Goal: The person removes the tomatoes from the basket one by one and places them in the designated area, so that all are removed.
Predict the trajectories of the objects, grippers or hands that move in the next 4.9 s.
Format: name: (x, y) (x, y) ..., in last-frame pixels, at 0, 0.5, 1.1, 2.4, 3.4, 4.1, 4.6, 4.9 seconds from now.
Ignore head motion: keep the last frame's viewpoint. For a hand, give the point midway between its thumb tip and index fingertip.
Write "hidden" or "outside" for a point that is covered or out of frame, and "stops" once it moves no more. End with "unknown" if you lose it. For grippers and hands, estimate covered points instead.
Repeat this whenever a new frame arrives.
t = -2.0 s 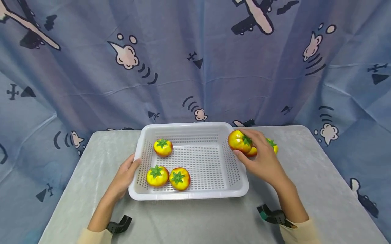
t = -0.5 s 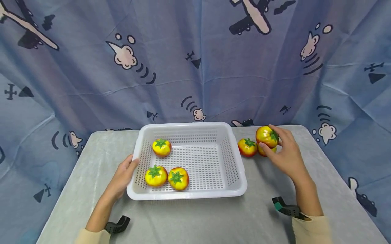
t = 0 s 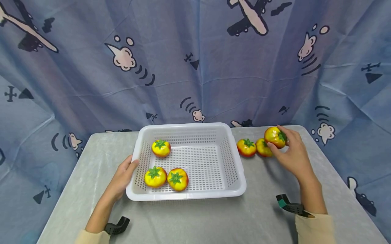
yellow-red tomato with green top: (275, 138) (284, 140) (285, 143) (283, 148) stops
right hand: (280, 135) (288, 137) (290, 139) (288, 143) (290, 140) (287, 136) (279, 136) (271, 137)

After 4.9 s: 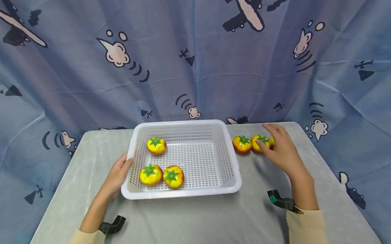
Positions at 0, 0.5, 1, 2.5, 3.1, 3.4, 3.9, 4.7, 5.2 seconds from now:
yellow-red tomato with green top: (173, 177) (173, 177) (173, 177) (173, 177) (173, 177) (173, 178) (175, 178) (175, 175) (177, 167)
right hand: (266, 134) (243, 134) (222, 138) (179, 170) (175, 177) (176, 180) (180, 181) (179, 176) (179, 170)

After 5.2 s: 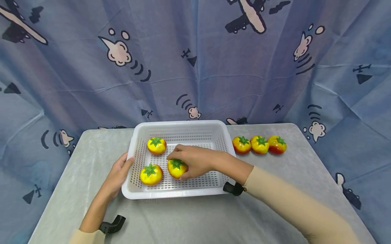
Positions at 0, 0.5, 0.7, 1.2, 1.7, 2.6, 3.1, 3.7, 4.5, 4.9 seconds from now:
yellow-red tomato with green top: (178, 167) (185, 158) (189, 156) (197, 157) (211, 154) (243, 149) (249, 153) (247, 160) stops
right hand: (180, 170) (188, 160) (192, 159) (198, 159) (213, 153) (245, 149) (252, 153) (251, 159) stops

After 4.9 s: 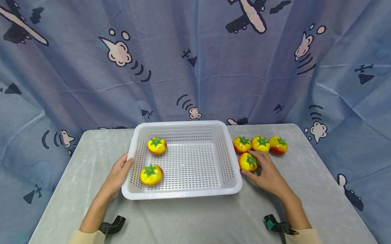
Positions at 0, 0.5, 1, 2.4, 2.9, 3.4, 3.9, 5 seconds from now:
right hand: (251, 161) (254, 159) (256, 156) (245, 154) (233, 148) (223, 150) (210, 145) (179, 138)

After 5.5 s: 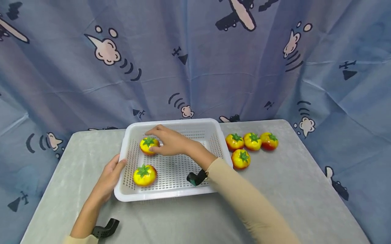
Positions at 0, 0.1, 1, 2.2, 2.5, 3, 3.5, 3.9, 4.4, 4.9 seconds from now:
yellow-red tomato with green top: (150, 145) (150, 145) (148, 146) (149, 147) (149, 147) (149, 146) (152, 144) (155, 145) (160, 149) (171, 153)
right hand: (155, 142) (153, 143) (152, 145) (152, 147) (152, 148) (152, 146) (154, 144) (158, 146) (164, 151) (174, 155)

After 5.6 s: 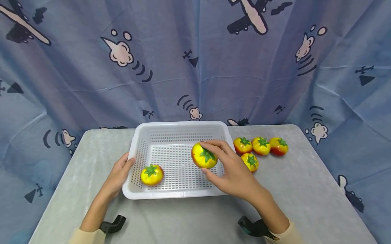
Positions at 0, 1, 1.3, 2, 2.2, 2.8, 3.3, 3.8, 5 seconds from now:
yellow-red tomato with green top: (204, 155) (248, 152) (257, 151) (268, 155) (267, 156) (269, 160) stops
right hand: (208, 157) (252, 153) (260, 151) (271, 154) (271, 156) (273, 159) stops

